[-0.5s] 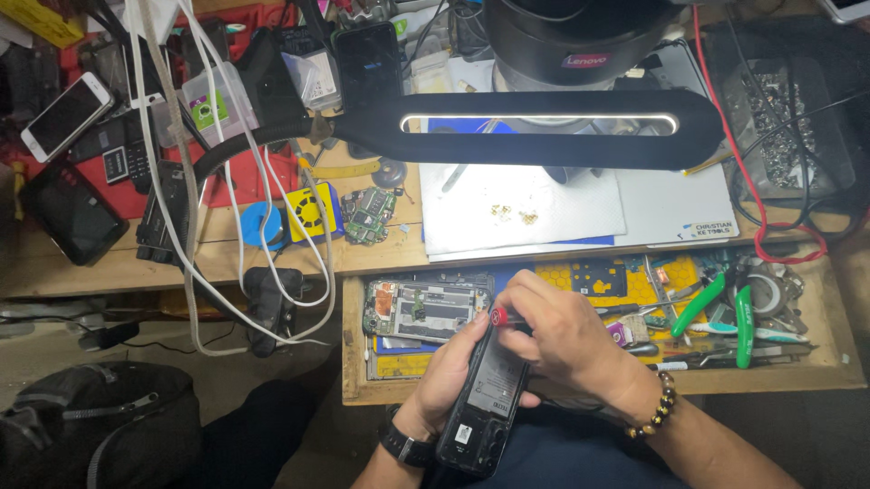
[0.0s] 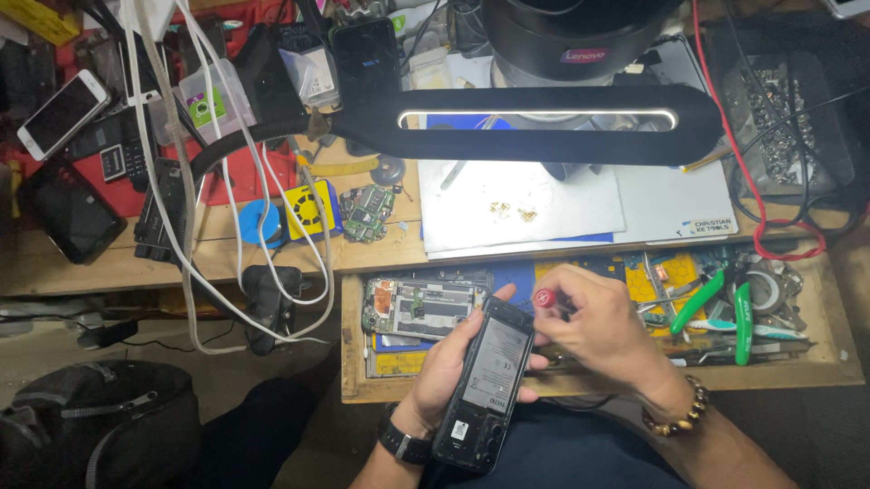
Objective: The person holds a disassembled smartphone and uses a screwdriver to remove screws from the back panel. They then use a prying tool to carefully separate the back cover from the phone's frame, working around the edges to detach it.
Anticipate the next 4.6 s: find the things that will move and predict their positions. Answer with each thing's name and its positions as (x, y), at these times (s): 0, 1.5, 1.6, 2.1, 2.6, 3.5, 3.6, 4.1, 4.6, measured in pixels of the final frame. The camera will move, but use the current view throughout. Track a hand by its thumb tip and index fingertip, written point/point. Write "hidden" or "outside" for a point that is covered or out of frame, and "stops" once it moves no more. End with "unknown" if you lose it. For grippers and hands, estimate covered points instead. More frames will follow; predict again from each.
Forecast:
red-capped precision screwdriver: (546, 302) hidden hidden hidden hidden hidden hidden (579, 355) (579, 355)
slim metal prying tool: hidden (538, 308) (536, 308) (532, 312) (537, 314) (537, 316) (536, 315) (571, 300) (557, 316)
right hand: (534, 311)/(542, 306) (552, 321)/(565, 301) (547, 322)/(559, 300) (544, 318)/(547, 301) (547, 334)/(539, 306) (553, 343)/(533, 307) (559, 342)/(527, 308) (593, 321)/(586, 300) (578, 341)/(571, 321)

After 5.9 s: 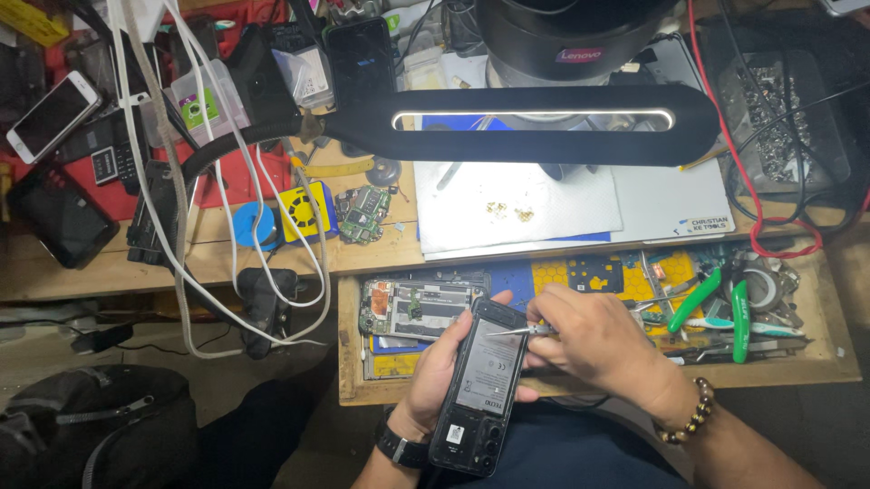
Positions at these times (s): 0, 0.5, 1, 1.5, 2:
slim metal prying tool: (527, 330) (546, 302) (504, 310) (501, 334) (545, 299)
left hand: (462, 311)/(510, 295) (458, 307)/(507, 291) (465, 310)/(518, 321) (469, 311)/(526, 323) (443, 305)/(494, 286)
right hand: (524, 345)/(541, 321) (544, 307)/(544, 289) (507, 321)/(504, 300) (512, 336)/(514, 314) (550, 304)/(549, 289)

